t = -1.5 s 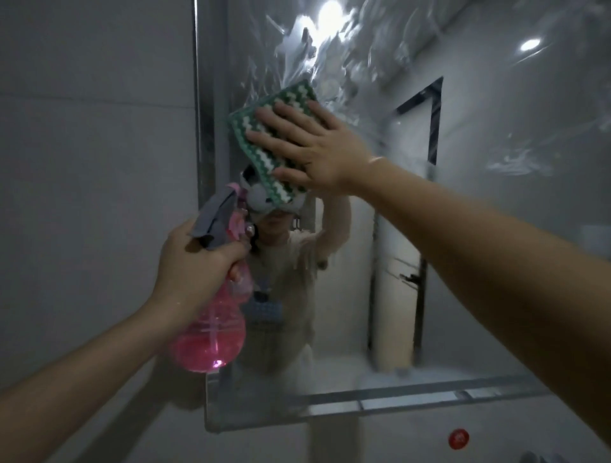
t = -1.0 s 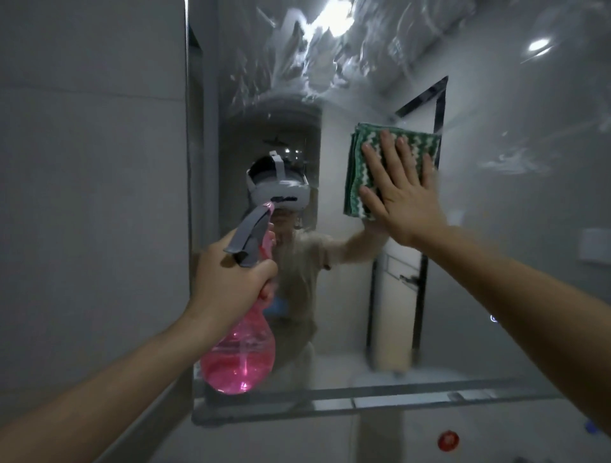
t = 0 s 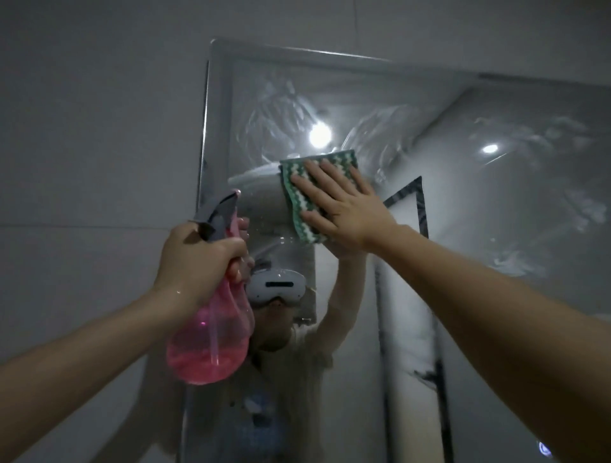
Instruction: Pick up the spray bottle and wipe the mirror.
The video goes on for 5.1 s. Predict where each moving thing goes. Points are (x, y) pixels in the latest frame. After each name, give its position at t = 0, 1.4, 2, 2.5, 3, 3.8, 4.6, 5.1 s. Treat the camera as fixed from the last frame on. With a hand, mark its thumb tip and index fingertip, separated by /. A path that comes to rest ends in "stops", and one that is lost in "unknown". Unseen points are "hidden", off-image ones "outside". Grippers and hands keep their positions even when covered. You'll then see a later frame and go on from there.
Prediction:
pink spray bottle: (218, 298) (251, 245) (199, 296) (232, 255) (327, 279) (125, 290) (299, 242) (147, 218)
green and white zigzag cloth: (322, 194) (405, 166) (286, 237) (324, 178) (452, 167) (253, 170) (433, 146) (276, 110)
left hand: (242, 248)/(249, 244) (277, 197)/(274, 199) (231, 238)/(231, 250) (256, 208)/(255, 210) (340, 235)/(343, 243) (161, 229)/(170, 206) (315, 202)/(324, 192) (182, 165)/(182, 157)
right hand: (307, 210)/(296, 171) (389, 176)/(378, 142) (265, 259)/(254, 226) (316, 197)/(297, 165) (431, 172)/(437, 138) (227, 181)/(217, 145) (410, 147)/(418, 115) (248, 106)/(249, 74)

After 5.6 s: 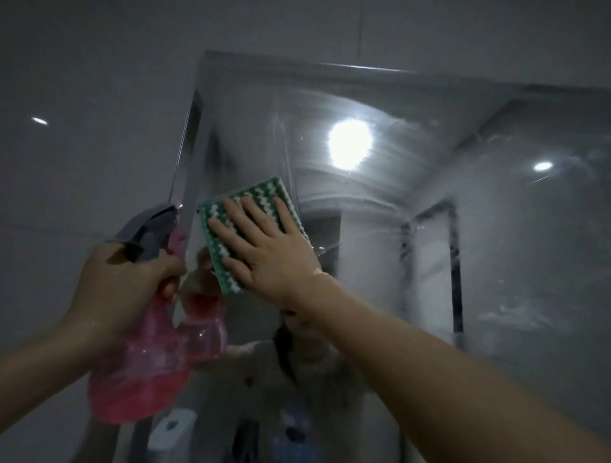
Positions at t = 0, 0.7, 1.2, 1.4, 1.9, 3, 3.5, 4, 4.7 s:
pink spray bottle: (146, 325) (274, 405) (330, 344) (297, 309) (113, 336) outside outside outside outside
green and white zigzag cloth: (254, 234) (391, 249) (495, 196) (442, 182) (235, 197) (395, 408) outside (429, 328) outside
left hand: (189, 266)/(171, 278) (312, 336)/(295, 354) (348, 289)/(353, 297) (316, 255)/(319, 270) (147, 270)/(141, 294) outside outside (308, 449)/outside (532, 427)/(546, 449)
right hand: (229, 255)/(224, 225) (383, 269)/(359, 233) (470, 202)/(467, 163) (414, 188)/(416, 147) (210, 211)/(198, 181) (368, 440)/(357, 383) outside (415, 341)/(399, 301) outside

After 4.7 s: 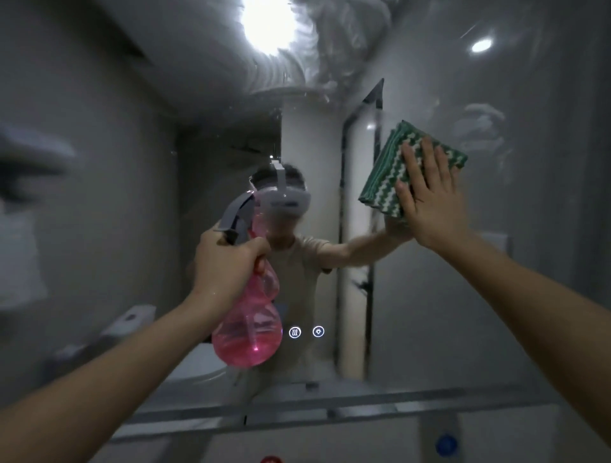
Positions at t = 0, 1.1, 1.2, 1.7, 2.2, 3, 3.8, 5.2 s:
pink spray bottle: (248, 288) outside outside outside outside outside outside (283, 389)
green and white zigzag cloth: (412, 172) (26, 347) (24, 370) (171, 335) (194, 385) (4, 424) (284, 398) (325, 248)
left hand: (264, 245)/(257, 255) outside outside (39, 454)/(52, 418) outside outside outside/(221, 432) (294, 346)/(290, 301)
right hand: (400, 181)/(409, 145) (2, 380)/outside (6, 404)/outside (159, 355)/(139, 326) (177, 403)/(166, 371) (8, 452)/outside (286, 423)/(261, 403) (301, 261)/(299, 223)

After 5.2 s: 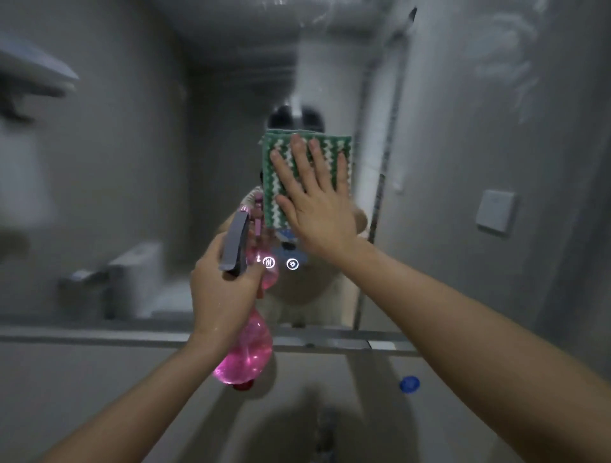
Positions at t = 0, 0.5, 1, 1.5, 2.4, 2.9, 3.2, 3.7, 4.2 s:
pink spray bottle: (243, 305) (308, 250) (474, 186) (418, 160) (331, 152) (440, 178) (342, 137) (195, 186) (430, 193)
green and white zigzag cloth: (306, 179) (344, 127) (564, 84) (541, 44) (443, 10) (603, 66) (482, 8) (272, 39) (562, 61)
left hand: (259, 269)/(258, 225) (324, 210)/(333, 170) (495, 149)/(492, 125) (436, 119)/(446, 113) (343, 107)/(351, 104) (451, 137)/(460, 137) (360, 92)/(368, 97) (215, 137)/(221, 145) (437, 149)/(453, 152)
right hand: (280, 191)/(281, 149) (335, 144)/(322, 110) (540, 93)/(546, 53) (512, 49)/(529, 0) (428, 18)/outside (574, 72)/(591, 29) (451, 14)/outside (261, 70)/(256, 47) (536, 71)/(543, 25)

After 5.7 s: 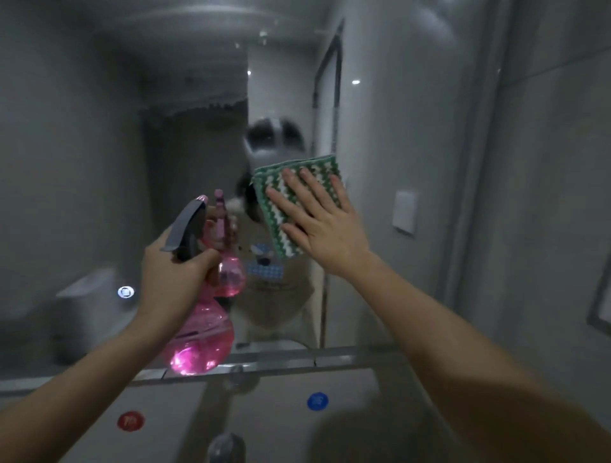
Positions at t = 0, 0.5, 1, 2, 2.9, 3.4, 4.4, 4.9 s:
pink spray bottle: (198, 296) (344, 322) (317, 405) (154, 454) outside outside (267, 287) (173, 311)
green and white zigzag cloth: (299, 203) (444, 216) (391, 316) (230, 312) (112, 101) outside (412, 187) (283, 216)
left hand: (220, 254)/(215, 237) (356, 285)/(355, 279) (327, 373)/(329, 350) (173, 409)/(165, 392) outside outside (285, 242)/(285, 253) (191, 270)/(184, 275)
right hand: (286, 216)/(277, 185) (426, 224)/(442, 193) (372, 319)/(394, 297) (207, 328)/(195, 296) (99, 127)/(70, 94) outside (385, 198)/(399, 159) (254, 228)/(253, 187)

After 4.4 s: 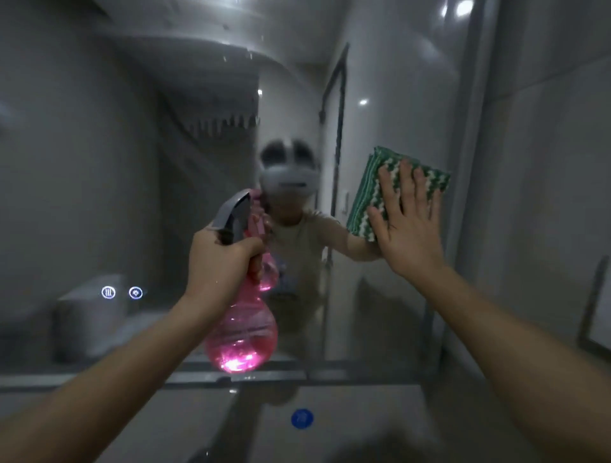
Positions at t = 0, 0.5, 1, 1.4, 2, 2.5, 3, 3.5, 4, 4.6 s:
pink spray bottle: (241, 291) (147, 312) (83, 209) (232, 192) (1, 152) (132, 99) (250, 98) outside (63, 38) (326, 79)
green and white zigzag cloth: (398, 197) (267, 222) (212, 129) (416, 70) (151, 49) outside outside outside outside outside
left hand: (263, 247)/(259, 256) (170, 272)/(160, 276) (119, 160)/(103, 160) (253, 144)/(251, 144) (38, 94)/(46, 95) (159, 49)/(152, 42) (278, 60)/(270, 40) (5, 21)/outside outside (352, 22)/outside
right hand: (371, 207)/(386, 168) (237, 233)/(238, 193) (206, 151)/(188, 120) (391, 81)/(394, 35) (120, 60)/(121, 34) outside outside outside outside outside

